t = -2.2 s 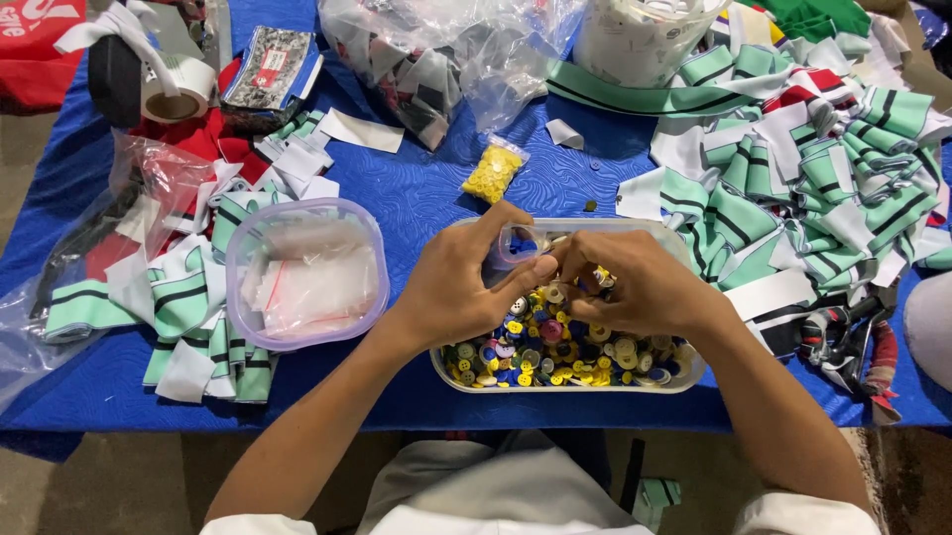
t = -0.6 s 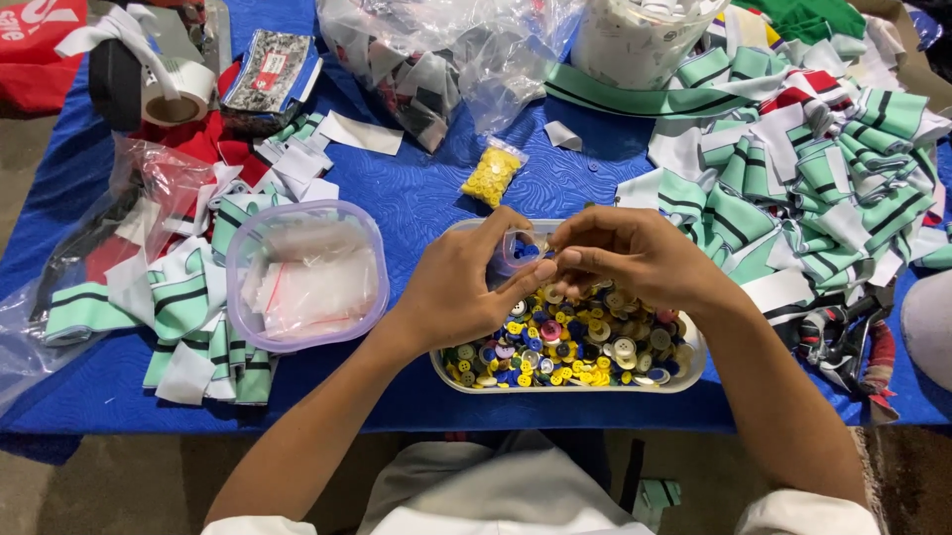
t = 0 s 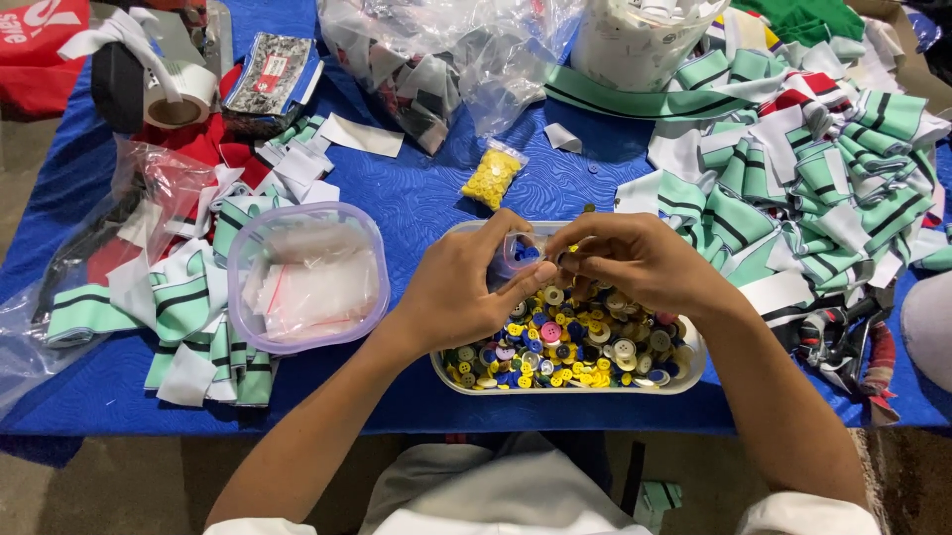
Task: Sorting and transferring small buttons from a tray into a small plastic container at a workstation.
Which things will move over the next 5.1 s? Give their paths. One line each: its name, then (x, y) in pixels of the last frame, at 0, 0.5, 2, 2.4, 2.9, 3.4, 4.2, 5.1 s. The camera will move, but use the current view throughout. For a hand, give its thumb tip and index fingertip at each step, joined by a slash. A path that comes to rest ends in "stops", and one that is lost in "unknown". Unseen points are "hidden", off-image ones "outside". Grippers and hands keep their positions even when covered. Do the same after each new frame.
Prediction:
left hand: (547, 273)/(534, 248) (547, 273)/(532, 248) (554, 283)/(561, 241) (554, 294)/(558, 255) (550, 285)/(553, 254) (549, 285)/(559, 254) (553, 284)/(560, 253) (552, 264)/(562, 246)
right hand: (576, 268)/(546, 253) (575, 269)/(555, 268) (573, 279)/(547, 242) (569, 290)/(540, 262) (561, 298)/(526, 254) (565, 291)/(529, 251) (575, 296)/(541, 247) outside/(688, 534)

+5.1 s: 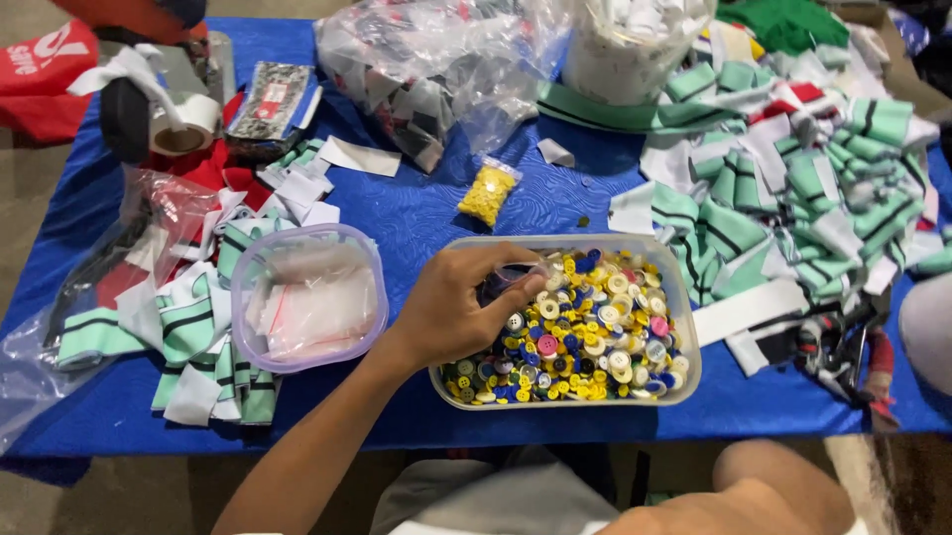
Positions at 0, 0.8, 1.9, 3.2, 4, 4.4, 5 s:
small clear zip bag of blue buttons: (509, 282) (503, 282) (516, 261) (511, 259) (504, 260) (502, 262) (519, 275)
left hand: (541, 278)/(551, 260) (543, 297)/(536, 269) (538, 286)/(531, 234) (541, 292)/(532, 222) (536, 281)/(524, 253) (535, 283)/(528, 241) (535, 302)/(537, 261)
right hand: outside (622, 402)/(631, 403) (570, 282)/(538, 266) (568, 271)/(543, 263) (576, 266)/(538, 247) (559, 279)/(535, 262) (566, 266)/(548, 260)

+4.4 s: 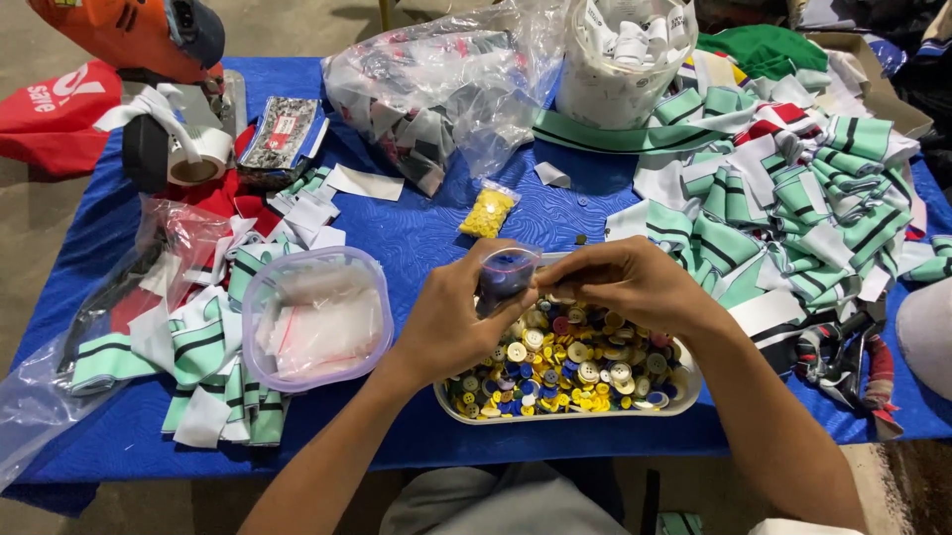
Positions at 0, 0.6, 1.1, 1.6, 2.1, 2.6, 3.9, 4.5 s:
small clear zip bag of blue buttons: (504, 278) (521, 290) (520, 291) (517, 290) (520, 293) (517, 302) (521, 292) (512, 274)
left hand: (536, 297)/(529, 258) (537, 317)/(538, 277) (539, 316)/(541, 272) (533, 314)/(533, 276) (547, 318)/(537, 283) (547, 318)/(534, 285) (538, 323)/(549, 273) (531, 298)/(525, 260)
right hand: (560, 294)/(537, 278) (566, 282)/(549, 276) (565, 277)/(549, 273) (566, 281)/(551, 267) (562, 294)/(538, 282) (552, 304)/(527, 284) (557, 293)/(536, 276) (555, 320)/(535, 306)

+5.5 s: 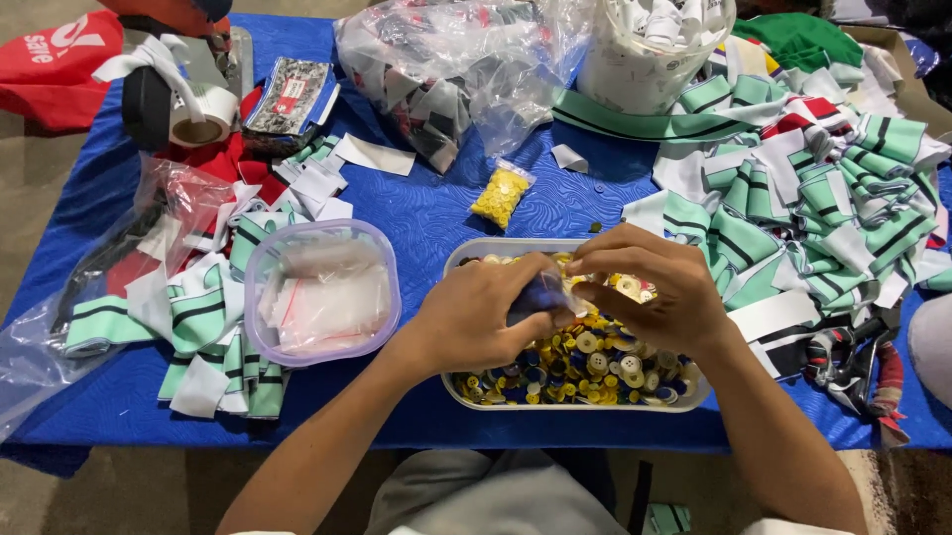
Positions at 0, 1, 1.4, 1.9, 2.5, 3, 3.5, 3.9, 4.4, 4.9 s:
small clear zip bag of blue buttons: (538, 296) (536, 290) (536, 287) (541, 278) (541, 279) (528, 258) (530, 259) (530, 265) (529, 266) (541, 298)
left hand: (559, 322)/(554, 283) (562, 314)/(567, 276) (559, 308)/(568, 275) (558, 303)/(572, 259) (559, 299)/(573, 259) (541, 271)/(550, 244) (540, 273)/(549, 246) (542, 273)/(551, 248) (546, 277)/(549, 252) (555, 315)/(570, 274)
right hand: (575, 291)/(567, 275) (578, 292)/(552, 280) (575, 292)/(559, 284) (583, 276)/(569, 269) (578, 283)/(562, 271) (584, 304)/(569, 291) (570, 310)/(557, 303) (575, 316)/(561, 299) (591, 272)/(569, 270) (576, 291)/(570, 289)

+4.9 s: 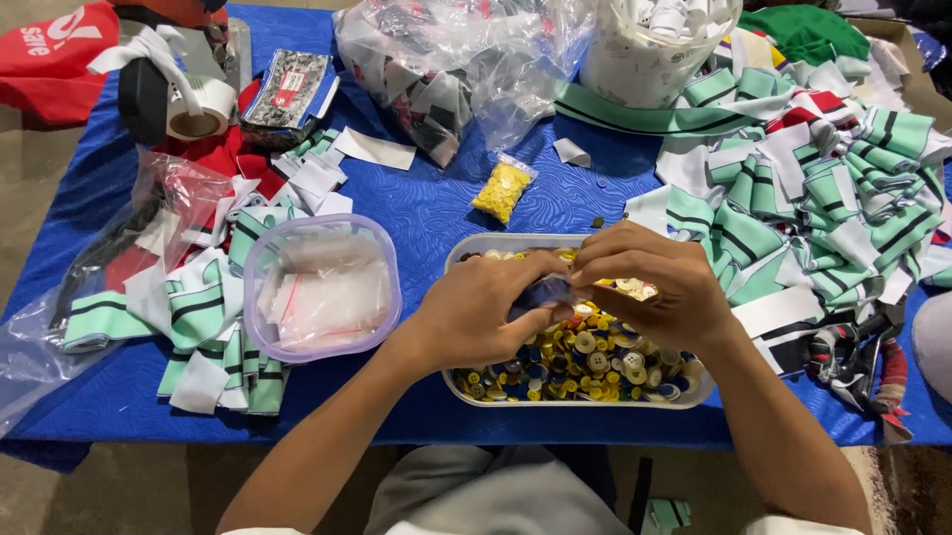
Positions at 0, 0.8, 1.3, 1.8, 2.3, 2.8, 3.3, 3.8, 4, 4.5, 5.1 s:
small clear zip bag of blue buttons: (543, 294) (537, 287) (535, 289) (534, 291) (533, 287) (533, 286) (535, 291) (537, 270) (536, 277) (540, 281) (539, 298)
left hand: (557, 312)/(572, 270) (558, 308)/(564, 272) (559, 310)/(563, 277) (562, 315)/(569, 282) (559, 307)/(571, 271) (554, 305)/(571, 265) (557, 309)/(568, 280) (557, 283)/(572, 256) (560, 281)/(580, 252) (560, 284)/(583, 256) (567, 301)/(588, 268)
right hand: (578, 288)/(572, 285) (574, 311)/(540, 267) (575, 319)/(533, 268) (575, 327)/(537, 277) (573, 326)/(537, 278) (578, 323)/(541, 275) (575, 328)/(540, 281) (595, 269)/(576, 242) (592, 249)/(578, 241) (592, 260)/(592, 256) (584, 270)/(566, 264)

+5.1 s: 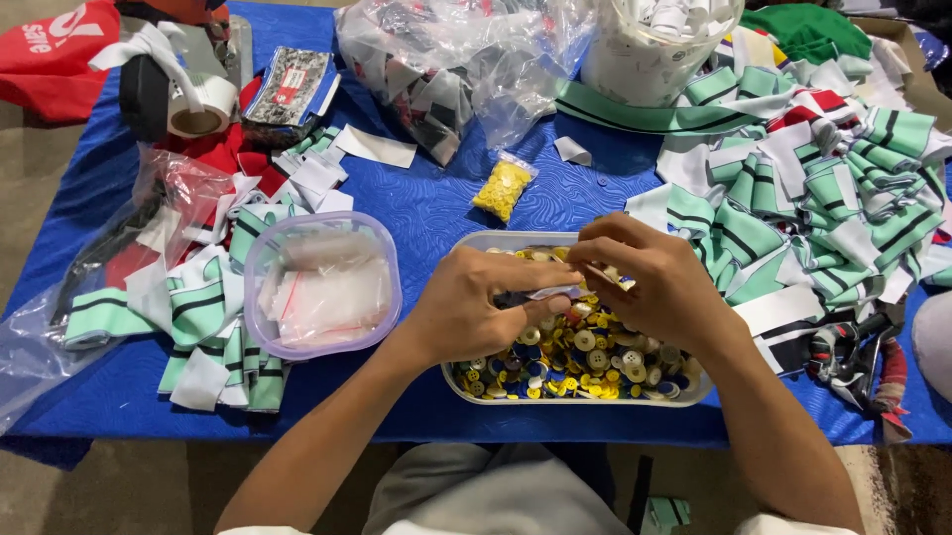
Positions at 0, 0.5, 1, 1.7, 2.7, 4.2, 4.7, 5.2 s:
left hand: (567, 297)/(588, 265) (569, 304)/(587, 256) (568, 297)/(579, 265) (565, 299)/(578, 268) (563, 296)/(576, 264) (564, 287)/(574, 280) (567, 294)/(580, 259) (566, 291)/(580, 265)
right hand: (585, 267)/(567, 261) (585, 273)/(584, 265) (582, 279)/(575, 276) (584, 299)/(560, 275) (580, 301)/(551, 273) (579, 293)/(574, 277) (581, 279)/(576, 272) (585, 284)/(585, 286)

